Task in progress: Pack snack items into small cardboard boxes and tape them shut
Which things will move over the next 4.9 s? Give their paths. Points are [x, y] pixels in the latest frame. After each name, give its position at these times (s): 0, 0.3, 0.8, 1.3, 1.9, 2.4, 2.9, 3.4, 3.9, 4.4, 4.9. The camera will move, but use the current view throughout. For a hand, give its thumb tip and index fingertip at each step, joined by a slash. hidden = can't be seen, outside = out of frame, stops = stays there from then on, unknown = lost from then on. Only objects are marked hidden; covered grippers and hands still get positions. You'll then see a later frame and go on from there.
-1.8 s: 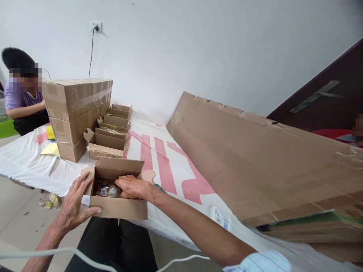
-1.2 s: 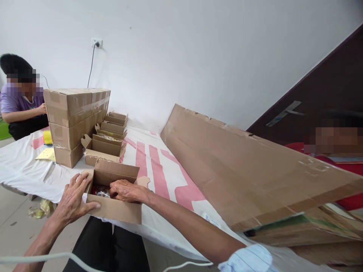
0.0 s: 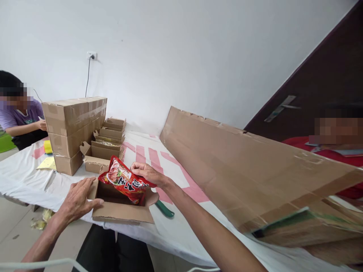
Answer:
red snack bag: [125, 181] [126, 174] [110, 151] [121, 158] [116, 162] [118, 163] [116, 162] [118, 156] [117, 159] [117, 159] [118, 156]
left hand: [100, 199]/[97, 181] [107, 176]/[103, 160] [105, 156]/[100, 154] [108, 158]/[110, 162] [111, 157]/[109, 161] [114, 155]/[112, 156] [109, 151]/[105, 154] [112, 156]/[106, 159] [110, 161]/[107, 162] [110, 159]/[107, 161] [112, 155]/[107, 157]
right hand: [130, 172]/[135, 173] [129, 166]/[133, 167] [152, 146]/[137, 150] [133, 156]/[125, 156] [131, 156]/[128, 156] [129, 158]/[126, 151] [127, 161]/[122, 159] [125, 156]/[122, 156] [123, 158]/[123, 160] [124, 157]/[124, 159] [124, 153]/[124, 156]

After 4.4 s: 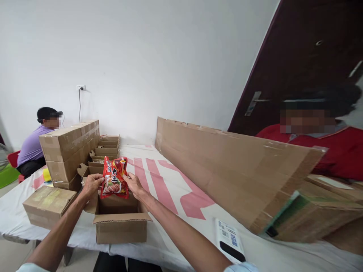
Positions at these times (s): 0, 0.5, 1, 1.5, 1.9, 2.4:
red snack bag: [115, 178] [114, 174] [106, 161] [84, 157] [88, 162] [101, 183]
small open cardboard box: [120, 215] [120, 215] [120, 215] [127, 215] [152, 192] [155, 173]
left hand: [108, 179]/[105, 181] [109, 174]/[105, 177] [99, 166]/[93, 167] [78, 163]/[70, 164] [81, 168]/[74, 168] [93, 182]/[88, 183]
right hand: [120, 174]/[122, 176] [120, 170]/[121, 173] [118, 184]/[118, 171] [140, 197]/[142, 199] [168, 185]/[168, 184] [170, 178]/[172, 179]

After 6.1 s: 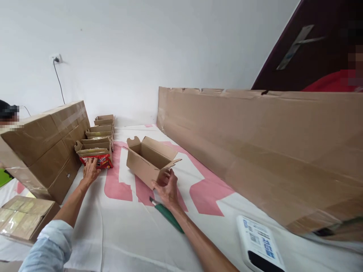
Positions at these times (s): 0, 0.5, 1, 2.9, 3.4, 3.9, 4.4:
small open cardboard box: [150, 162] [128, 171] [105, 180] [81, 177] stops
small cardboard box with yellowish tape: [27, 219] [27, 219] [27, 219] [27, 219] [27, 219] [27, 219] [54, 223]
left hand: [99, 169]/[99, 160] [97, 172]/[99, 163] [93, 156]/[92, 155] unknown
right hand: [152, 180]/[168, 168] [144, 192]/[150, 177] [129, 197]/[130, 175] [162, 200]/[161, 197] [164, 212]/[164, 207] stops

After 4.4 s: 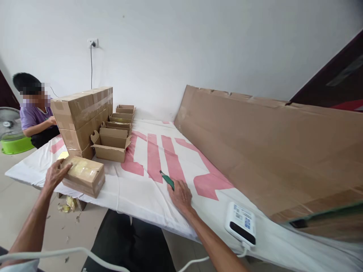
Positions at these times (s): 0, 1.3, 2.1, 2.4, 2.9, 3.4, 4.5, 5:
small cardboard box with yellowish tape: [83, 175] [128, 189] [130, 185] [130, 183] [122, 181] [121, 180] [124, 182] [123, 183]
green utility knife: [168, 180] [168, 180] [168, 180] [168, 180] [168, 178] [171, 179] [156, 181] [152, 182]
left hand: [71, 163]/[65, 160] [105, 177]/[108, 175] [112, 179]/[114, 174] [112, 183]/[114, 176] [108, 180]/[109, 175] [107, 178]/[106, 174] [106, 182]/[108, 174] [104, 183]/[107, 176]
right hand: [171, 185]/[170, 183] [145, 200]/[151, 172] [145, 195]/[150, 166] [145, 197]/[151, 168] [169, 186]/[167, 180] [174, 183]/[173, 185] [160, 183]/[154, 183] [155, 184]/[151, 185]

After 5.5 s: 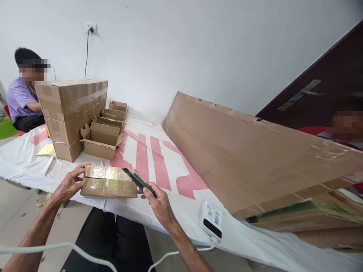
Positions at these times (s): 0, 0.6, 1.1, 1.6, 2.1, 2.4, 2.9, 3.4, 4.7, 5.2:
small cardboard box with yellowish tape: [109, 181] [109, 183] [108, 185] [108, 185] [109, 183] [110, 182] [112, 182] [113, 181] [110, 176] [112, 171]
green utility knife: [140, 183] [124, 180] [107, 175] [103, 174] [102, 172] [112, 172] [126, 173] [136, 174] [151, 177] [162, 188]
left hand: [91, 181]/[94, 175] [91, 183]/[96, 174] [90, 185]/[96, 174] [90, 185]/[96, 174] [89, 184]/[96, 175] [89, 183]/[96, 173] [91, 183]/[97, 173] [93, 183]/[98, 173] [88, 175]/[91, 159] unknown
right hand: [143, 186]/[138, 187] [130, 183]/[125, 183] [115, 177]/[111, 177] [112, 176]/[109, 177] [109, 173]/[110, 172] [118, 174]/[117, 172] [132, 173]/[131, 173] [142, 174]/[141, 174] [152, 188]/[147, 176] [129, 172]/[133, 158]

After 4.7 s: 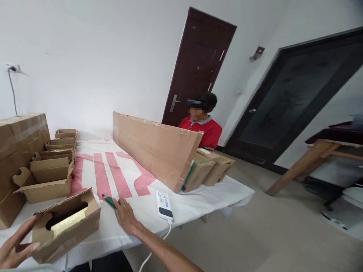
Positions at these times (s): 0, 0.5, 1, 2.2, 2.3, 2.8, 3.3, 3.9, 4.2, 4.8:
small cardboard box with yellowish tape: [66, 225] [64, 219] [65, 224] [69, 220] [70, 218] [68, 226] [68, 227] [66, 232] stops
green utility knife: [110, 202] [113, 212] [113, 212] [113, 212] [113, 212] [113, 212] [113, 212] [113, 212] [113, 212] hidden
yellow snack box: [69, 222] [69, 222] [69, 222] [69, 222] [69, 222] [70, 220] [67, 218] [66, 209] [60, 204] [63, 183]
right hand: [117, 212]/[110, 201] [86, 208]/[88, 191] [85, 222]/[91, 192] [103, 199]/[94, 189] [102, 199]/[94, 192] [97, 208]/[92, 205] [90, 215]/[88, 207] [75, 193]/[73, 182] [80, 197]/[78, 185] [79, 185]/[79, 175]

